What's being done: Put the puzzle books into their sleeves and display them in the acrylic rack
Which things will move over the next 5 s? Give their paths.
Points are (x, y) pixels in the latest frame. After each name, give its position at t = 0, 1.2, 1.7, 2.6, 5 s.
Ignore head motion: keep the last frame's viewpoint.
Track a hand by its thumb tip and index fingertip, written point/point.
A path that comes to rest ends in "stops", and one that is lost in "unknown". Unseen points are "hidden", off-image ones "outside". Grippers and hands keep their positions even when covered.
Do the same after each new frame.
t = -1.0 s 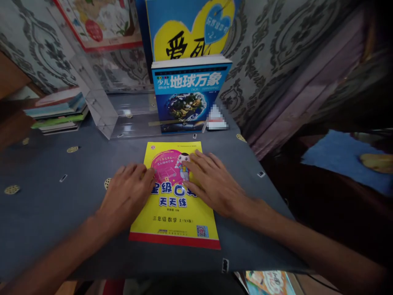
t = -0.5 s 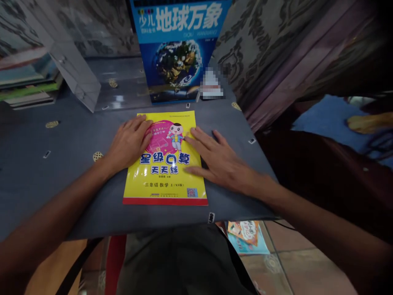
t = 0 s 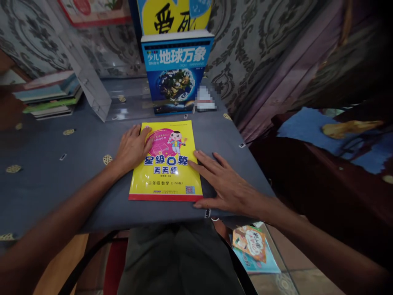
yellow math workbook: (166, 158) (158, 152) (144, 129) (123, 116) outside
left hand: (152, 138)/(151, 131) (134, 121)/(139, 123) (95, 89)/(110, 97) (73, 107)/(84, 117) unknown
right hand: (192, 204)/(186, 162) (183, 145)/(180, 130) (172, 111)/(160, 115) (160, 87)/(156, 89) unknown

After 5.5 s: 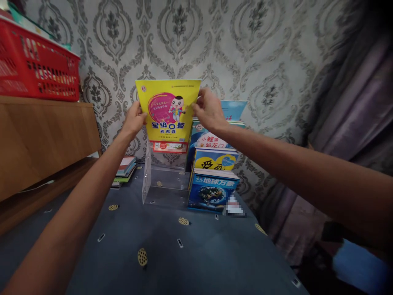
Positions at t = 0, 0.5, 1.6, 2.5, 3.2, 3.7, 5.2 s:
yellow math workbook: (169, 113) (170, 117) (171, 125) stops
left hand: (149, 115)/(148, 107) (152, 116)/(153, 110) (155, 120)/(158, 116) (156, 119)/(158, 115) (158, 118)/(160, 118) (157, 118)/(160, 118) (153, 117)/(158, 118)
right hand: (194, 106)/(190, 99) (188, 93)/(186, 85) (190, 101)/(189, 103) (189, 108)/(188, 107) (191, 99)/(194, 105) (198, 99)/(200, 101) (196, 100)/(193, 100)

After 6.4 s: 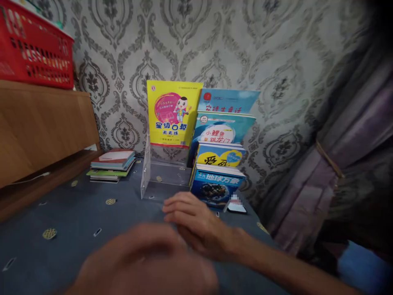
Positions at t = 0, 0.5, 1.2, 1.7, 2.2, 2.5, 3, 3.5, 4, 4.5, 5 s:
brown hidden-picture puzzle book: (116, 156) (116, 156) (116, 156) (115, 157) (115, 160) (113, 166) (112, 169) (111, 187) (110, 221) (125, 244) (217, 281)

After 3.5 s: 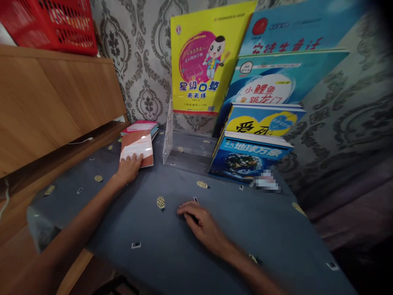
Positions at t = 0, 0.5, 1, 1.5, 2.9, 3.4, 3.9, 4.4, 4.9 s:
brown hidden-picture puzzle book: (136, 150) (137, 176) (147, 192) (219, 226) (217, 225) (216, 224) (219, 228) (220, 236) (225, 243)
left hand: (135, 166)/(142, 156) (141, 157)/(141, 153) (144, 172)/(139, 169) (181, 204)/(175, 202) (196, 203)/(200, 196) (200, 206)/(204, 197) (208, 226)/(205, 210) (212, 270)/(213, 229) (213, 272)/(207, 248)
right hand: (184, 214)/(175, 216) (185, 214)/(175, 216) (182, 225)/(171, 224) (169, 249)/(165, 249) (236, 218)/(231, 203) (234, 219)/(230, 202) (232, 223)/(227, 206) (233, 252)/(226, 224) (254, 283)/(233, 256)

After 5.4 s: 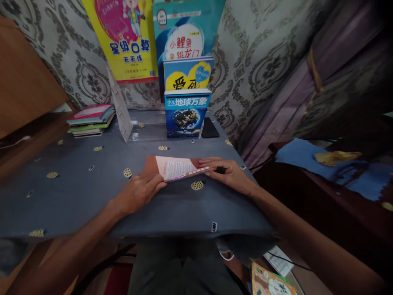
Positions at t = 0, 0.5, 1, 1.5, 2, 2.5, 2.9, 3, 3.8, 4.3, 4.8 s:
brown hidden-picture puzzle book: (177, 168) (165, 138) (169, 147) (181, 170) (182, 173) (183, 174) (183, 175) (183, 175) (181, 177) (182, 174) (184, 171)
left hand: (163, 183)/(159, 187) (137, 144)/(128, 162) (145, 137)/(152, 148) (160, 160)/(153, 174) (160, 155)/(162, 155) (160, 157)/(163, 155) (160, 157)/(165, 152) (161, 157)/(164, 153) (185, 155)/(189, 150) (199, 171)/(201, 161) (201, 195)/(212, 189)
right hand: (204, 172)/(199, 168) (184, 147)/(182, 140) (188, 148)/(182, 148) (196, 164)/(196, 164) (196, 161)/(201, 164) (160, 154)/(151, 148) (177, 152)/(170, 147) (187, 148)/(180, 146) (198, 140)/(191, 141) stops

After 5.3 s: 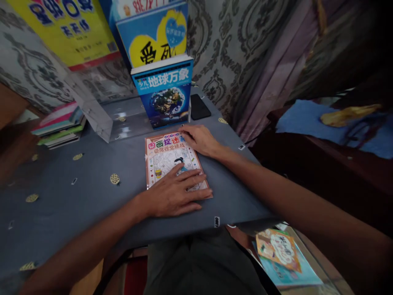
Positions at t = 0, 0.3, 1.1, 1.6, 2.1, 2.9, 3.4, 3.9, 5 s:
left hand: (199, 207)/(210, 194) (201, 206)/(203, 192) (177, 177)/(180, 172) (164, 159)/(164, 153) (162, 158)/(164, 152) (162, 158)/(164, 152) (162, 159)/(164, 153) (163, 159)/(166, 153) (151, 148)/(148, 133)
right hand: (181, 134)/(175, 134) (175, 145)/(168, 145) (165, 164)/(157, 156) (184, 177)/(178, 164) (147, 241)/(143, 206) (207, 228)/(193, 201) (197, 201)/(185, 188) (172, 147)/(167, 140) (179, 142)/(174, 137)

